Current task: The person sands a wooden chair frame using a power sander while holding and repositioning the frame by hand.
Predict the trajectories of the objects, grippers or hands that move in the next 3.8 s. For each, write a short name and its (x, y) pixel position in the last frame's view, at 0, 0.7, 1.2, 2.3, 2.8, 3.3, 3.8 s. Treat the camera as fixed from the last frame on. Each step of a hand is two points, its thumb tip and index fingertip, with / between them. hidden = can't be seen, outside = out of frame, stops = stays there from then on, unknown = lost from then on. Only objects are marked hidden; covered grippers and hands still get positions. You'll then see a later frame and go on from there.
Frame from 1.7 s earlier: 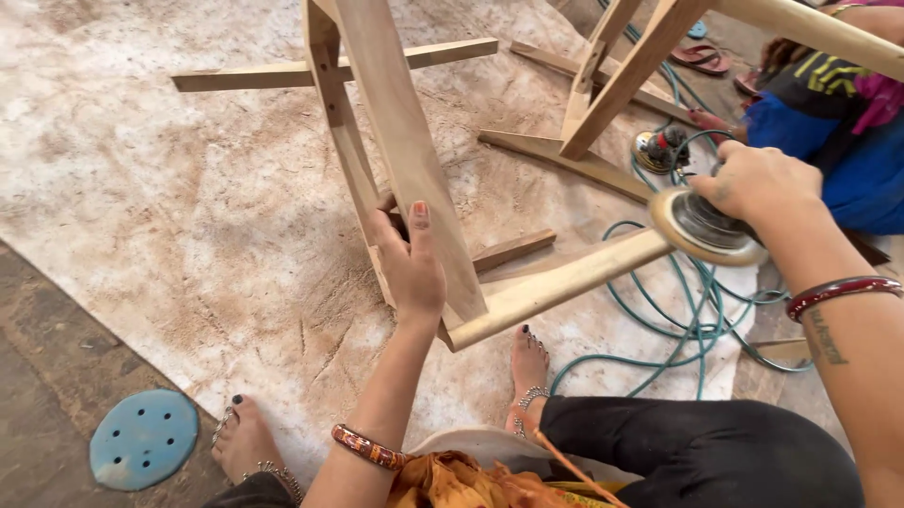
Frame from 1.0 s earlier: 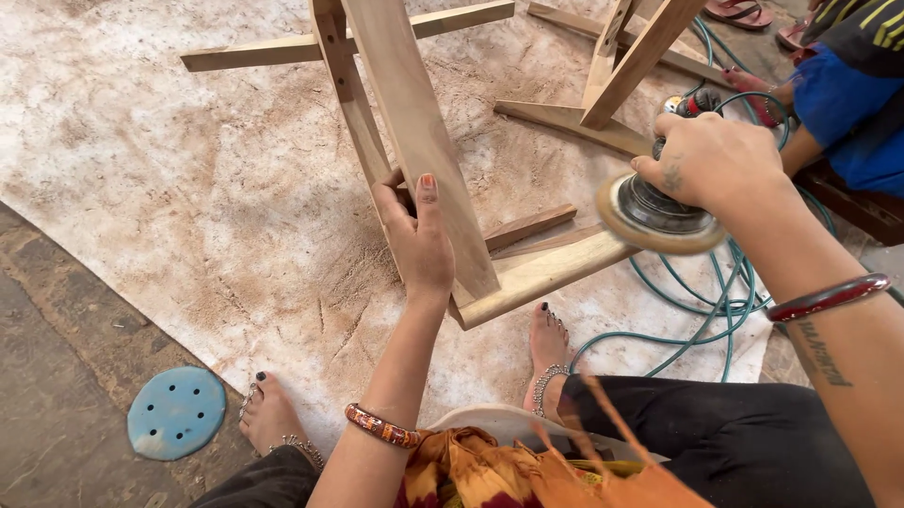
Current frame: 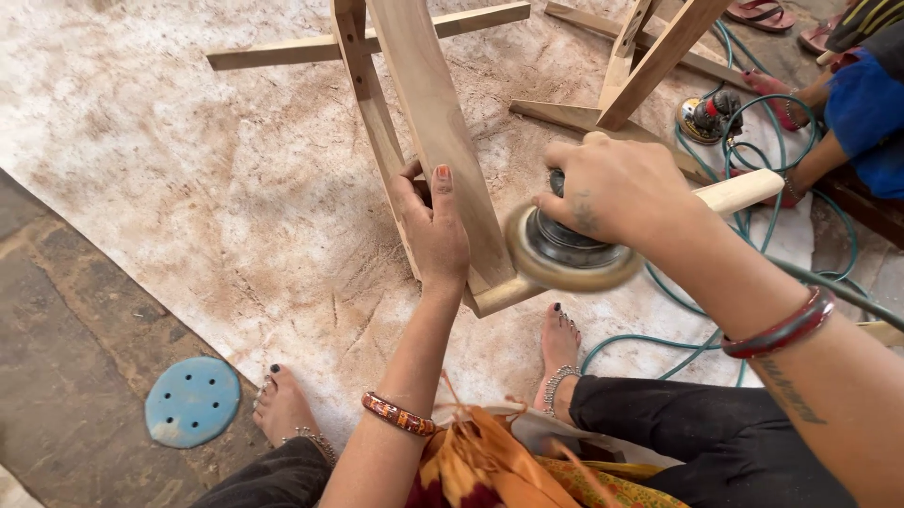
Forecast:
wooden chair frame: (438, 120) (437, 119) (437, 117) (441, 132) (446, 113) (391, 69) (383, 55)
black power sander with round pad: (572, 240) (755, 189) (652, 208) (580, 253) (563, 213) (439, 120) (428, 115)
left hand: (441, 168)/(427, 162) (444, 178)/(433, 168) (442, 180)/(435, 171) (438, 171)/(431, 166) (425, 205)/(456, 196) (411, 184)/(415, 169) (414, 187)/(430, 169)
right hand: (537, 198)/(561, 174) (732, 149)/(766, 122) (621, 166)/(647, 144) (554, 220)/(581, 191) (548, 211)/(582, 167) (402, 92)/(423, 48) (402, 98)/(414, 51)

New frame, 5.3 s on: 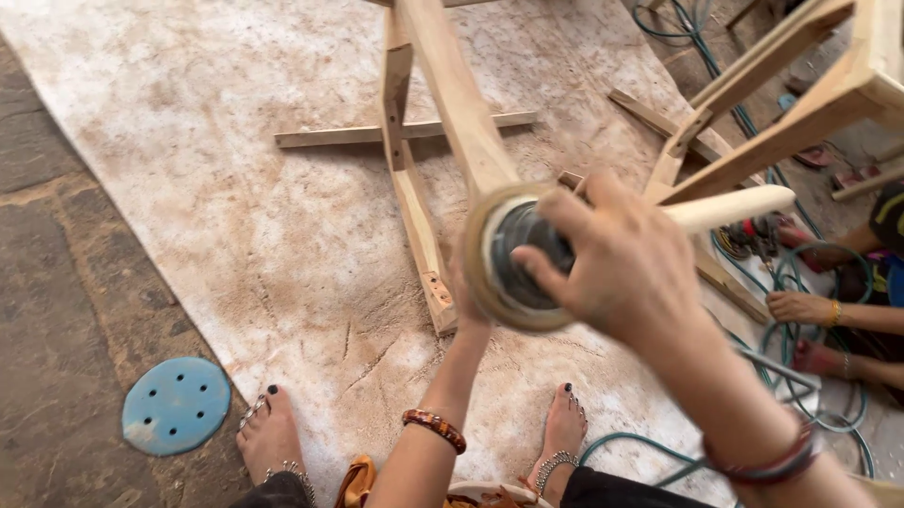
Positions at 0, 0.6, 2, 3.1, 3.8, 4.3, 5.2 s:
black power sander with round pad: (534, 257) (693, 243) (668, 251) (761, 172) (709, 187) (688, 194) (672, 200)
left hand: (479, 241)/(493, 229) (457, 245)/(474, 229) (459, 248)/(476, 228) (468, 244)/(487, 234) (469, 247)/(476, 235) (471, 244)/(490, 238) (470, 240)/(492, 238)
right hand: (519, 261)/(547, 224) (685, 271)/(725, 251) (651, 282)/(689, 256) (737, 138)/(776, 116) (682, 149)/(704, 135) (660, 146)/(679, 131) (642, 160)/(661, 142)

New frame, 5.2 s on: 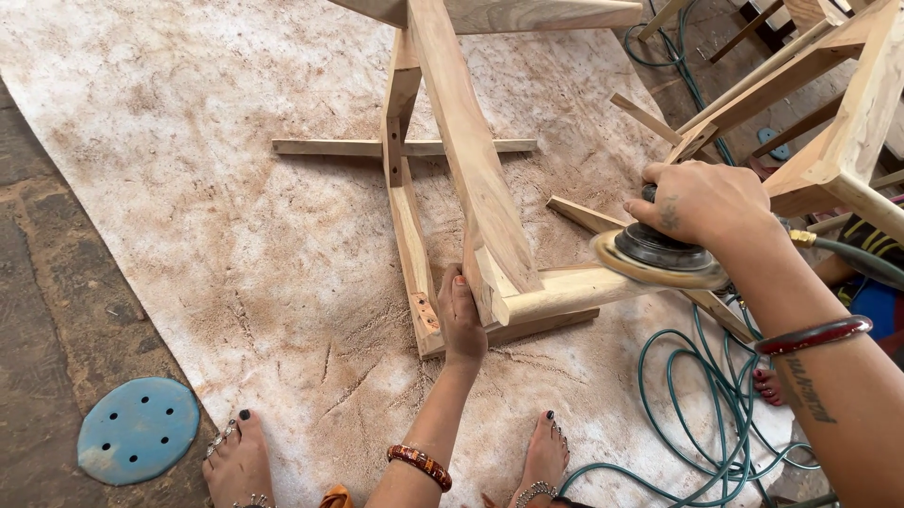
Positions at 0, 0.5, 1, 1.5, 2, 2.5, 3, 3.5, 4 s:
black power sander with round pad: (661, 247) (649, 253) (620, 252) (606, 255) (630, 250) (740, 232) (728, 236) (669, 244) (654, 249)
right hand: (632, 206)/(650, 189) (617, 209)/(636, 194) (585, 210)/(604, 197) (569, 212)/(591, 201) (601, 205)/(618, 198) (730, 192)/(750, 187) (716, 198)/(734, 190) (638, 206)/(656, 196) (622, 206)/(644, 194)

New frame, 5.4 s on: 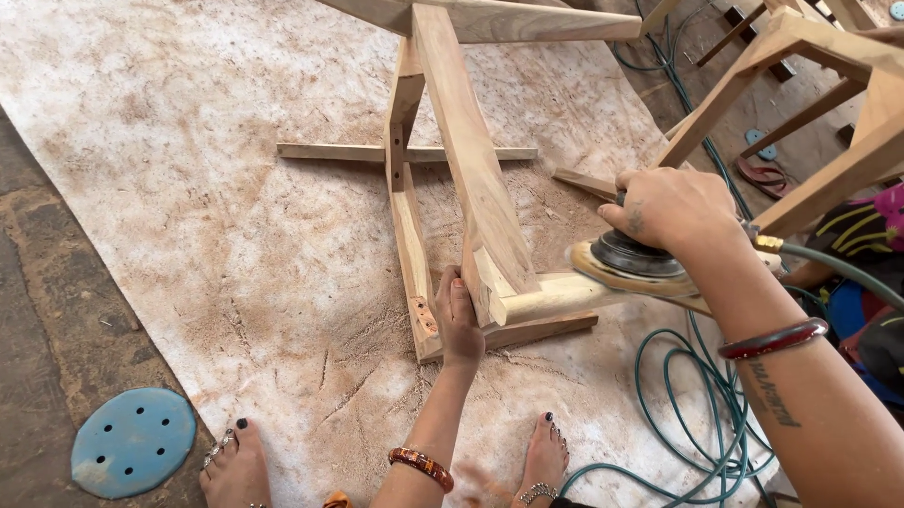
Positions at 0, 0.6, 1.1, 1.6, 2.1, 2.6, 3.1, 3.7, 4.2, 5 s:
wooden chair frame: (475, 162) (475, 171) (473, 173) (468, 170) (466, 169) (480, 174) (328, 126) (317, 119) (386, 170) (420, 114)
black power sander with round pad: (638, 254) (598, 267) (643, 261) (716, 242) (690, 242) (666, 263) (695, 321) (676, 336) (649, 340) (548, 314)
left hand: (453, 279)/(471, 276) (454, 282)/(475, 287) (449, 281)/(474, 287) (453, 286)/(470, 291) (448, 282)/(467, 284) (447, 279)/(470, 277) (171, 218)/(244, 216) (467, 314)/(438, 304) (391, 440)/(382, 444) (265, 273)/(264, 277)
right hand: (602, 213)/(626, 202) (562, 225)/(582, 210) (607, 213)/(634, 215) (696, 204)/(716, 202) (667, 206)/(688, 200) (640, 220)/(654, 208) (704, 289)/(713, 271) (686, 320)/(711, 295) (657, 326)/(683, 293) (546, 319)/(567, 256)

